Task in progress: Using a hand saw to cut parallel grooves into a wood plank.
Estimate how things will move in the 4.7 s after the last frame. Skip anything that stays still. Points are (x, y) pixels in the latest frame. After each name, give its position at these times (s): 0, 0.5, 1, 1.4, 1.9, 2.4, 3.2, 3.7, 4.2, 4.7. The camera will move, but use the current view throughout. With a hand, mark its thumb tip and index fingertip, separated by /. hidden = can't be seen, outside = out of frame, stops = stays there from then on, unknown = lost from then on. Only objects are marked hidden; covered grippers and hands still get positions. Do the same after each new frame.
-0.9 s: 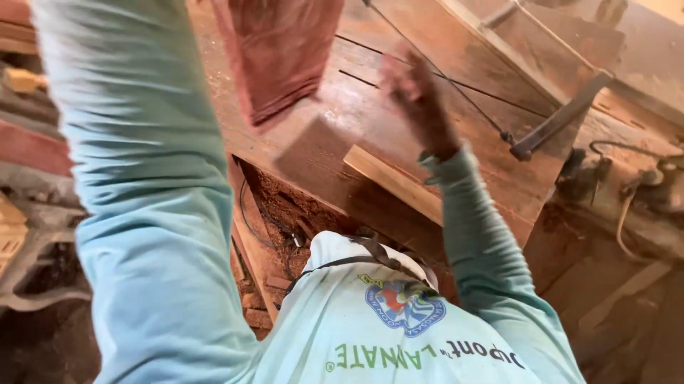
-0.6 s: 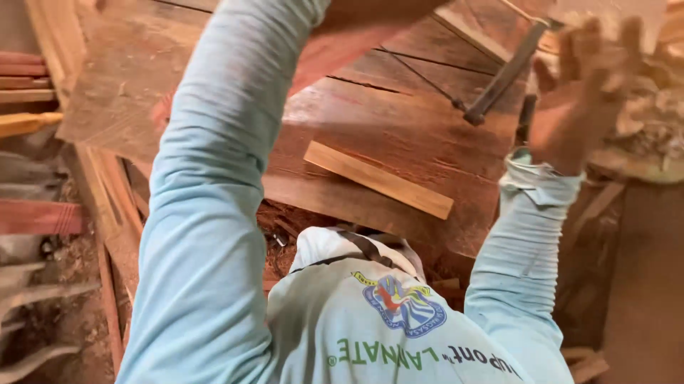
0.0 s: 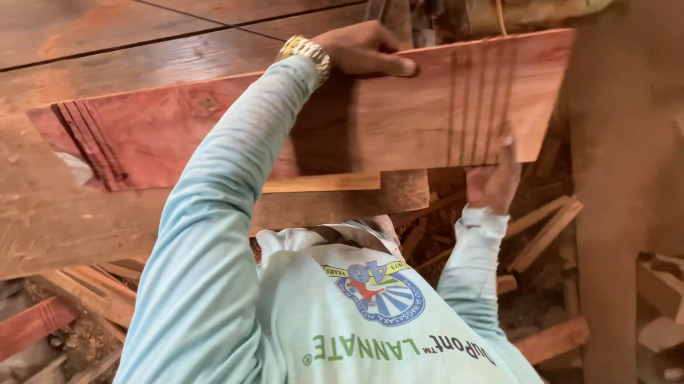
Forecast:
reddish grooved wood plank: (315, 115) (294, 139) (297, 143) (322, 143) (309, 139) (298, 140) (308, 136) (300, 134) (297, 135) (284, 137)
dark-framed hand saw: (374, 13) (374, 13) (374, 13) (374, 13) (374, 13) (374, 13) (374, 13) (374, 13) (331, 11) (362, 31)
left hand: (408, 72)/(392, 69) (282, 67)/(286, 56) (132, 191)/(161, 194) (167, 185)/(177, 187) (208, 182)/(219, 189) (209, 191)/(201, 199) (314, 178)/(327, 149) (334, 171)/(338, 133) (341, 187)/(346, 132) (342, 189)/(349, 134)
right hand: (508, 141)/(505, 124) (477, 159)/(469, 149) (481, 160)/(466, 157) (498, 148)/(481, 137) (497, 146)/(479, 141) (495, 149)/(480, 144) (495, 147)/(475, 143) (489, 147)/(476, 151) (357, 38)/(378, 39) (377, 19)/(386, 47)

